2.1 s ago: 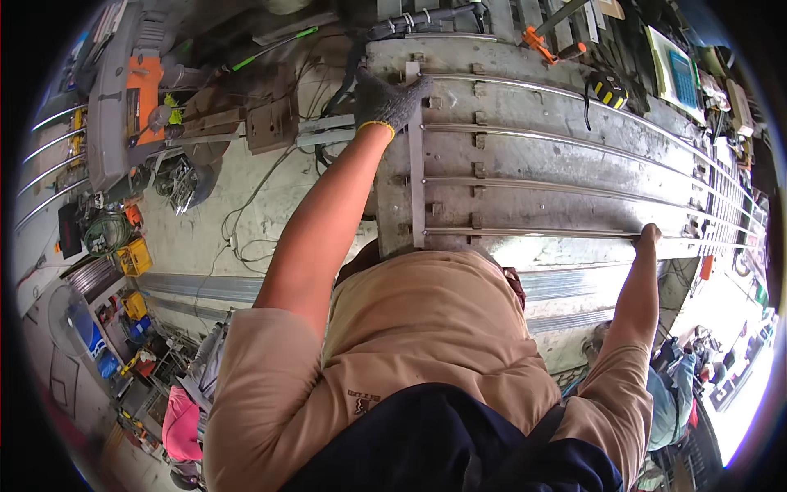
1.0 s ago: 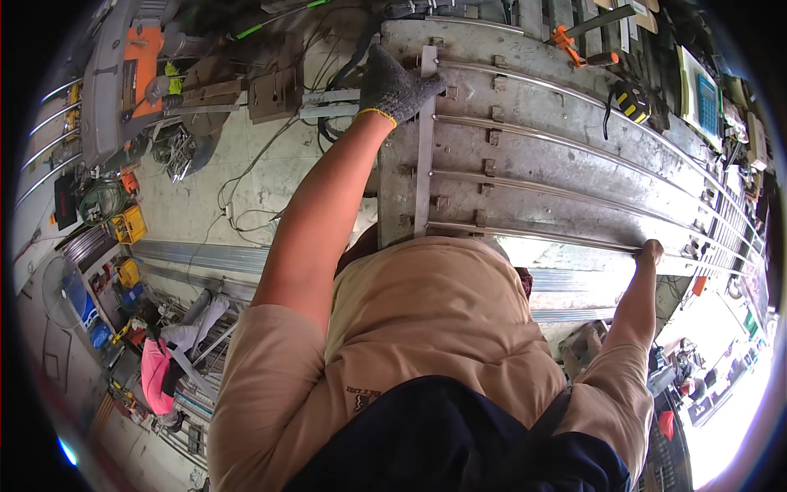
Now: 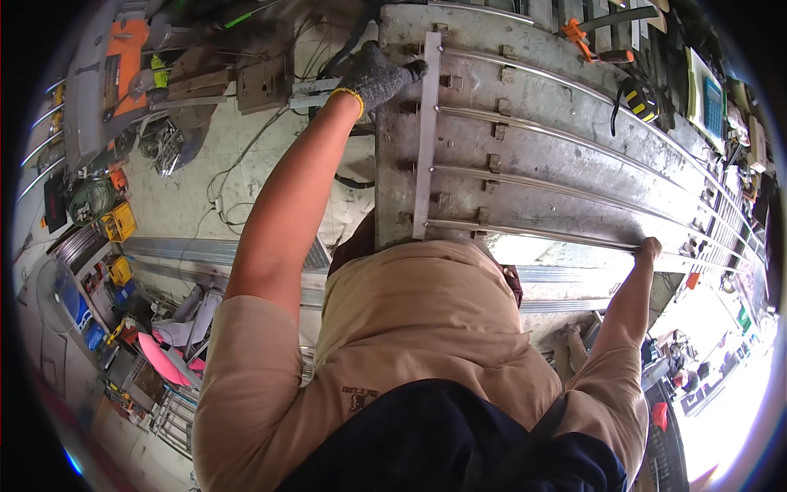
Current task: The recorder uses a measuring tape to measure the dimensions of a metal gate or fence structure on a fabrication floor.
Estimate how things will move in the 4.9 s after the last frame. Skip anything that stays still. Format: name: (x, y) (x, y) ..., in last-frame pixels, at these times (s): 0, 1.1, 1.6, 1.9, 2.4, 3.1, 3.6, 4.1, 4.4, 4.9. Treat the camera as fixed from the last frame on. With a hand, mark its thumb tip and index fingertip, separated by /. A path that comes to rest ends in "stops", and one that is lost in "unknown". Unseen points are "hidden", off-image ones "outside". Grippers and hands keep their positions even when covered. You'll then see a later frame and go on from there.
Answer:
steel gate frame with long tubes: (588, 166) (709, 185) stops
yellow and black tape measure: (638, 100) (652, 93) (581, 293) (587, 357) (602, 381) (654, 363) (703, 352) (718, 310) (725, 292) (730, 295)
left hand: (427, 70)/(381, 50) (409, 160)/(360, 124) (454, 287)/(464, 247) (546, 355)/(598, 350) (593, 385)/(605, 383) (644, 364)/(658, 357) (684, 330)/(682, 332) (713, 314)/(712, 308) (724, 292)/(722, 286) (723, 289)/(724, 280)
right hand: (645, 241)/(641, 243) (635, 99)/(654, 80) (556, 292)/(601, 255) (555, 358)/(614, 324) (597, 369)/(603, 352) (654, 365)/(650, 365) (706, 407)/(702, 408) (721, 301)/(717, 297) (732, 278)/(726, 279) (748, 267)/(744, 267)

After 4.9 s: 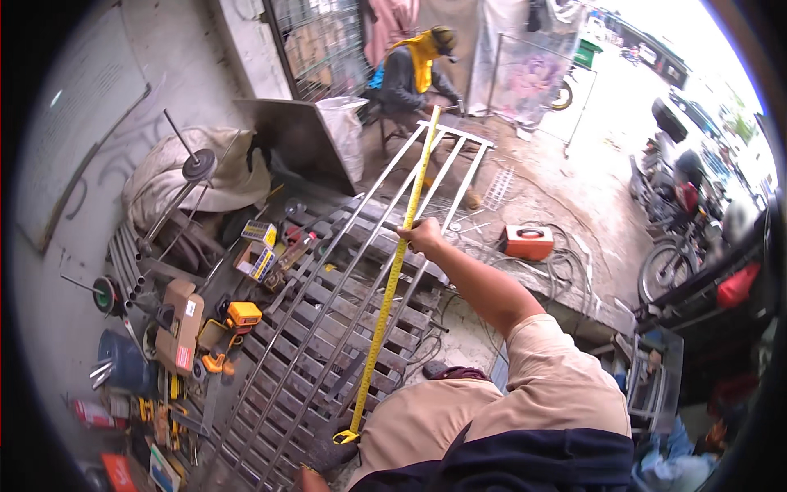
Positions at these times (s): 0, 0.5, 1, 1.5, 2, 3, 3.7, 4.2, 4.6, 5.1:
yellow and black tape measure: (347, 438) (393, 380) (398, 369) (398, 370) (397, 389) (380, 410) outside outside outside outside
left hand: (354, 438)/(349, 423) (407, 380)/(399, 372) (418, 361)/(405, 354) (415, 365)/(404, 359) (414, 390)/(396, 393) (391, 412)/(376, 414) outside outside outside outside
right hand: (397, 228)/(405, 237) (408, 198)/(414, 210) (407, 196)/(412, 207) (409, 199)/(413, 210) (414, 216)/(415, 218) (405, 235)/(414, 231) outside outside outside unknown

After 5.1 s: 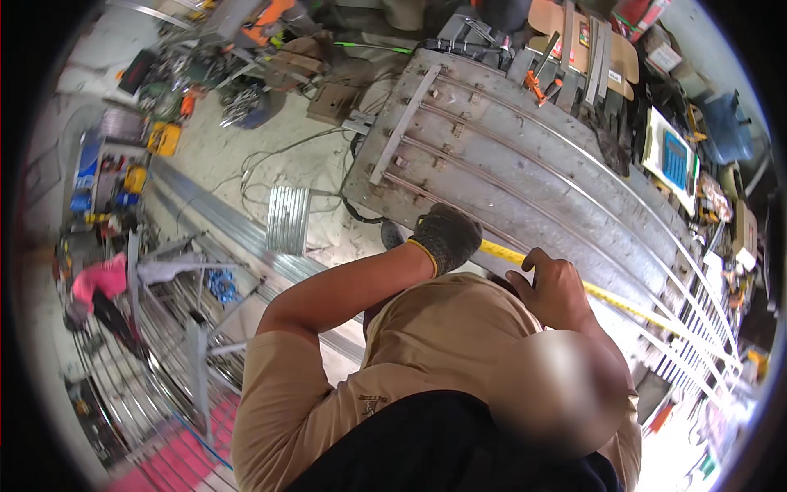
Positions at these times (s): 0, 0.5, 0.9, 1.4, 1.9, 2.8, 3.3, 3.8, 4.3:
steel gate frame with long tubes: (578, 203) (578, 203) (578, 203) (578, 203) (578, 203) (578, 203) (578, 203) (569, 215) (566, 219)
yellow and black tape measure: (467, 240) (364, 192) (357, 184) stops
left hand: (466, 239)/(463, 233) (363, 192)/(364, 188) (356, 187)/(357, 181) stops
right hand: (516, 278)/(532, 271) (428, 249)/(443, 260) (444, 208)/(430, 223) (448, 213)/(439, 220) (434, 238)/(442, 245) (584, 286)/(573, 294) (577, 271)/(566, 274) (615, 304)/(611, 305) (613, 308)/(608, 305)

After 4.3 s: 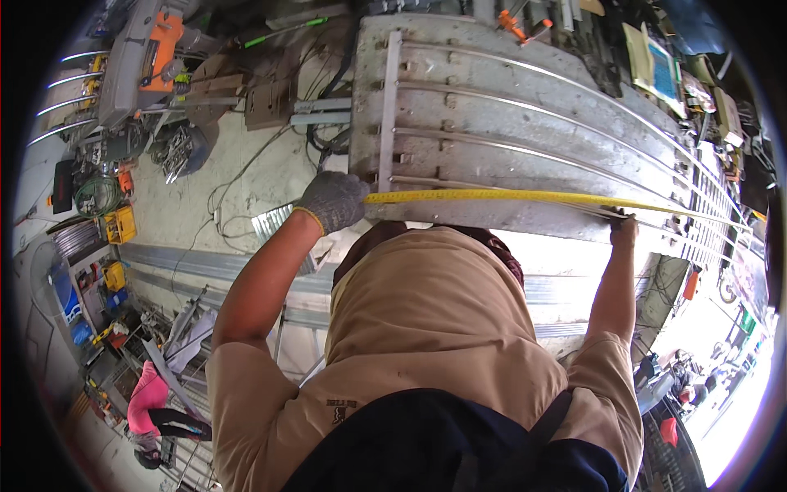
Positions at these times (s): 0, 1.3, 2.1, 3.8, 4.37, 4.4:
steel gate frame with long tubes: (559, 138) (571, 137) (549, 132) (568, 156) stops
short steel tube: (437, 17) (437, 17) (437, 17) (437, 17) (410, 26) (410, 30)
right hand: (631, 216)/(625, 212) (422, 32)/(425, 21) (412, 148)/(379, 119) (450, 14)/(446, 5) (448, 16)/(426, 9) (444, 17)/(421, 12)

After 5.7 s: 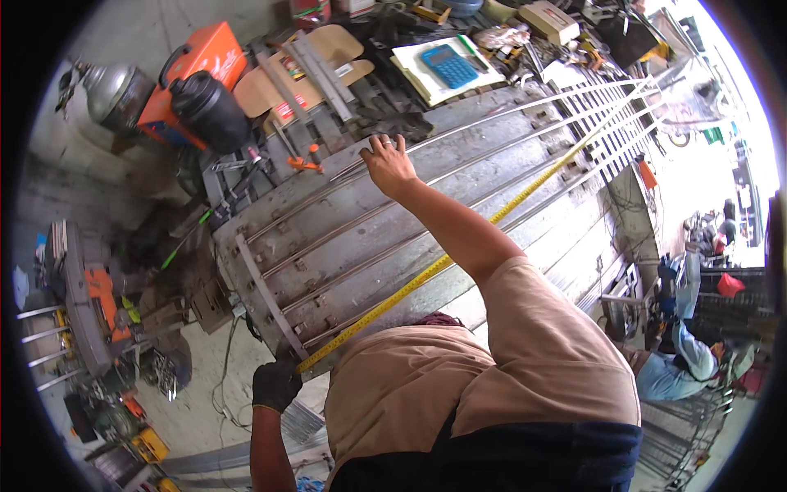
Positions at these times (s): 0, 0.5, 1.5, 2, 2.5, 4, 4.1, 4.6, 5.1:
short steel tube: (350, 169) (367, 165) (367, 165) (367, 165) (367, 165) hidden hidden hidden hidden
marker pen: (477, 63) (477, 63) (485, 61) (469, 57) hidden (240, 239) (240, 239) (240, 232) (230, 241)
right hand: (371, 161)/(369, 156) (413, 144)/(406, 133) (482, 69)/(489, 70) (474, 64)/(465, 55) (473, 58)/(476, 55) (242, 228)/(240, 235) (241, 228)/(236, 237) (242, 221)/(235, 223) (226, 224)/(224, 225)

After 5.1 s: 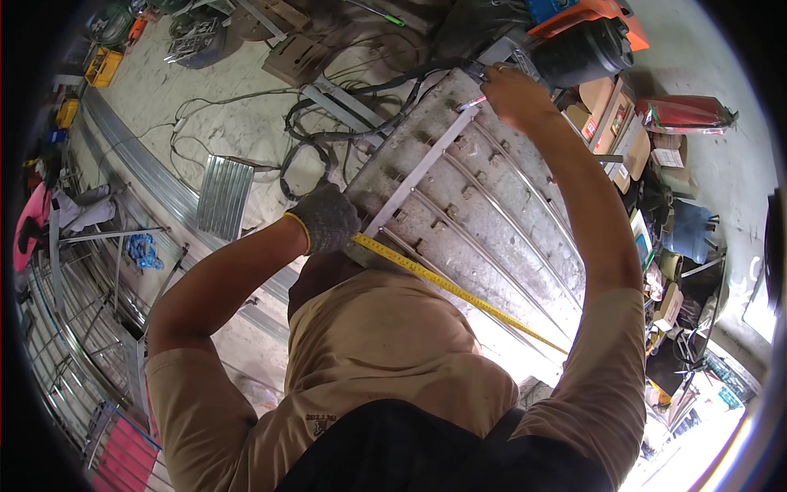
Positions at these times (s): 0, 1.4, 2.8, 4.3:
steel gate frame with long tubes: (516, 234) (503, 245) (499, 252) (499, 252)
marker pen: (473, 102) (489, 139) (473, 100) (519, 372)
right hand: (497, 97)/(491, 91) (484, 149)/(492, 137) (466, 94)/(474, 93) (532, 369)/(525, 366)

